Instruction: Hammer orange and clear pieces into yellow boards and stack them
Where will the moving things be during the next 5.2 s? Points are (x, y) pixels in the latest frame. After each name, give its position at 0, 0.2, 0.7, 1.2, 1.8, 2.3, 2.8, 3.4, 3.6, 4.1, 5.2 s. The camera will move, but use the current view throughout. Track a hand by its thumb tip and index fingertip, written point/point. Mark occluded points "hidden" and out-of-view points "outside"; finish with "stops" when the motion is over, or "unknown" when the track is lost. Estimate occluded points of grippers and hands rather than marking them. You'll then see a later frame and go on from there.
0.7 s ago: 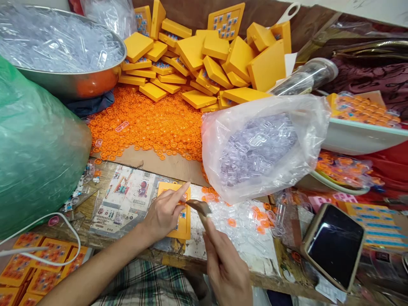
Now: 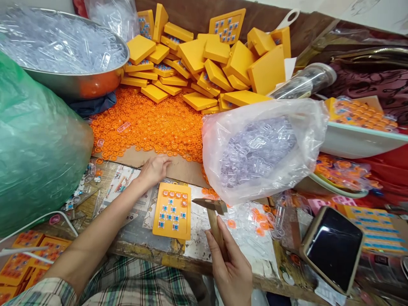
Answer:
wooden-handled hammer: (215, 226) (213, 226) (210, 226) (210, 227) (194, 235) (195, 232) (215, 233) (204, 232) (205, 232) (205, 232) (196, 235)
left hand: (167, 162)/(173, 163) (167, 161)/(173, 161) (182, 169)/(186, 165) (178, 167)/(182, 167) (172, 208)/(179, 184) (168, 204)/(175, 182) (169, 163)/(171, 162) (163, 170)/(169, 166) (177, 163)/(181, 164) (171, 172)/(177, 167) (159, 198)/(161, 184)
right hand: (209, 235)/(217, 216) (207, 236)/(215, 216) (204, 236)/(211, 216) (206, 237)/(212, 218) (196, 247)/(195, 223) (198, 245)/(195, 219) (208, 243)/(216, 222) (198, 242)/(205, 222) (200, 242)/(207, 223) (200, 243)/(207, 223) (195, 245)/(195, 222)

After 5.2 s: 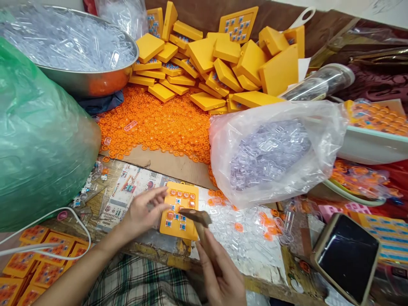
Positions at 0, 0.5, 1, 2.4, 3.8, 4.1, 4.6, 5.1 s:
wooden-handled hammer: (204, 238) (222, 234) (210, 246) (218, 246) (224, 243) (223, 248) (192, 252) (210, 247)
left hand: (166, 198)/(168, 185) (164, 162)/(167, 160) (177, 220)/(188, 204) (184, 215)/(195, 203) (183, 161)/(182, 164) (175, 179)/(182, 172) (165, 228)/(174, 211) (168, 221)/(168, 201)
right hand: (202, 248)/(204, 224) (214, 244)/(221, 225) (208, 258)/(211, 235) (214, 259)/(222, 238) (216, 253)/(223, 233) (216, 258)/(222, 237) (198, 267)/(195, 242) (203, 256)/(208, 232)

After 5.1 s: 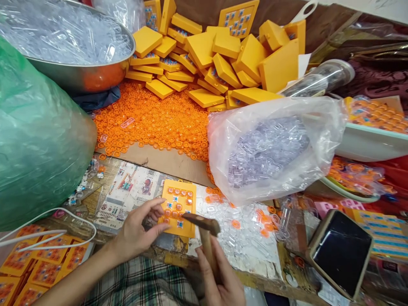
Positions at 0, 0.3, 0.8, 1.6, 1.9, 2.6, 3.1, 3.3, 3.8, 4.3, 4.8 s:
wooden-handled hammer: (207, 244) (207, 217) (213, 224) (219, 238) (262, 256) (234, 244) (198, 224) (190, 226) (190, 228) (231, 237) (269, 247)
clear plastic strip: hidden hidden hidden hidden hidden (213, 244) (168, 202) (167, 202) (167, 203) (170, 205) hidden
left hand: (165, 219)/(166, 199) (173, 157)/(176, 154) (181, 166)/(184, 161) (173, 179)/(180, 169) (203, 218)/(203, 225) (210, 243)/(220, 242) (165, 208)/(168, 192) (165, 204)/(166, 189) (162, 202)/(168, 188) (162, 203)/(165, 188) (171, 177)/(176, 171)
right hand: (200, 253)/(206, 230) (203, 225)/(208, 206) (207, 235)/(213, 214) (213, 252)/(222, 231) (245, 261)/(264, 249) (217, 247)/(230, 229) (195, 237)/(199, 214) (193, 239)/(190, 214) (198, 243)/(187, 215) (224, 245)/(231, 224) (260, 221)/(278, 211)

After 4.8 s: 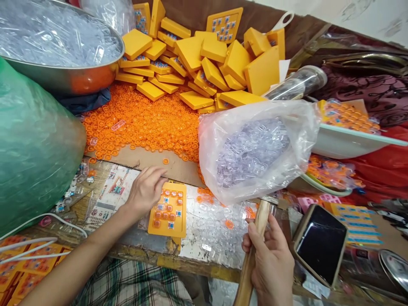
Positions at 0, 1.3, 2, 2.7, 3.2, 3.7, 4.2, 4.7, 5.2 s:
yellow board with orange pieces: (168, 209) (168, 211) (171, 209) (171, 217) (171, 220) (170, 221) (175, 232) (170, 224) (174, 218)
clear plastic strip: hidden hidden (169, 200) (169, 211) (170, 212) (168, 209) (173, 219) (167, 212) (171, 209)
clear plastic strip: hidden hidden hidden hidden hidden hidden hidden (246, 204) (179, 245)
left hand: (162, 178)/(167, 172) (168, 207)/(158, 176) (161, 193)/(155, 179) (167, 208)/(164, 191) (170, 211)/(165, 194) (164, 206)/(164, 195) (170, 219)/(175, 208) (167, 222)/(173, 207) (177, 246)/(178, 213)
right hand: (247, 218)/(264, 208) (239, 193)/(238, 188) (181, 201)/(174, 194) (178, 214)/(174, 208) (173, 210)/(187, 188) (250, 221)/(241, 210) (246, 213)/(228, 202) (245, 209)/(241, 200) (182, 245)/(182, 240)

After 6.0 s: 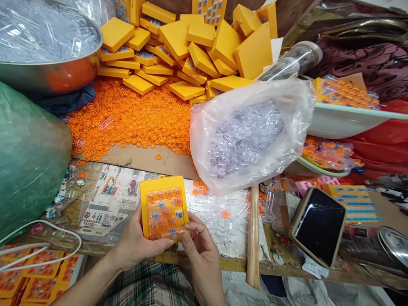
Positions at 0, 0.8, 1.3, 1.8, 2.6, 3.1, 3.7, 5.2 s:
yellow board with orange pieces: (164, 209) (166, 211) (171, 218) (169, 218) (170, 217) (166, 216) (166, 215) (147, 205)
clear plastic strip: (161, 204) (163, 207) (169, 210) (166, 208) (165, 207) (162, 206) (162, 207) hidden
clear plastic strip: (175, 232) (173, 235) (176, 241) (173, 239) (175, 238) (170, 237) (173, 235) hidden
clear plastic strip: hidden hidden hidden hidden hidden (220, 169) (197, 212) (154, 214)
left hand: (175, 238)/(163, 210) (176, 233)/(163, 209) (179, 240)/(169, 210) (167, 211)/(169, 206) (167, 210)/(170, 204) (163, 211)/(168, 202) (165, 212)/(166, 203) (157, 213)/(143, 203)
right hand: (184, 231)/(183, 229) (183, 232)/(191, 226) (221, 198)/(217, 199) (230, 202)/(224, 195) (213, 173)/(209, 167) (225, 170)/(222, 161) (194, 212)/(197, 203) (160, 208)/(162, 193)

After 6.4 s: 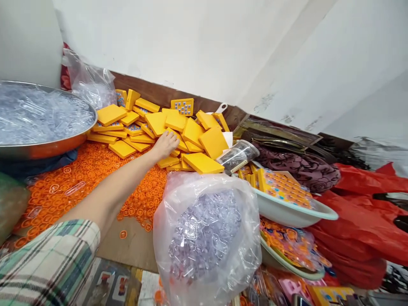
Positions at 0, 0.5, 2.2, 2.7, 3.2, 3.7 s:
yellow board with blue squares: (177, 140) (151, 153) outside outside outside outside
left hand: (174, 142)/(179, 145) (141, 160)/(144, 155) outside outside (122, 243)/(128, 244) (124, 299)/(135, 269)

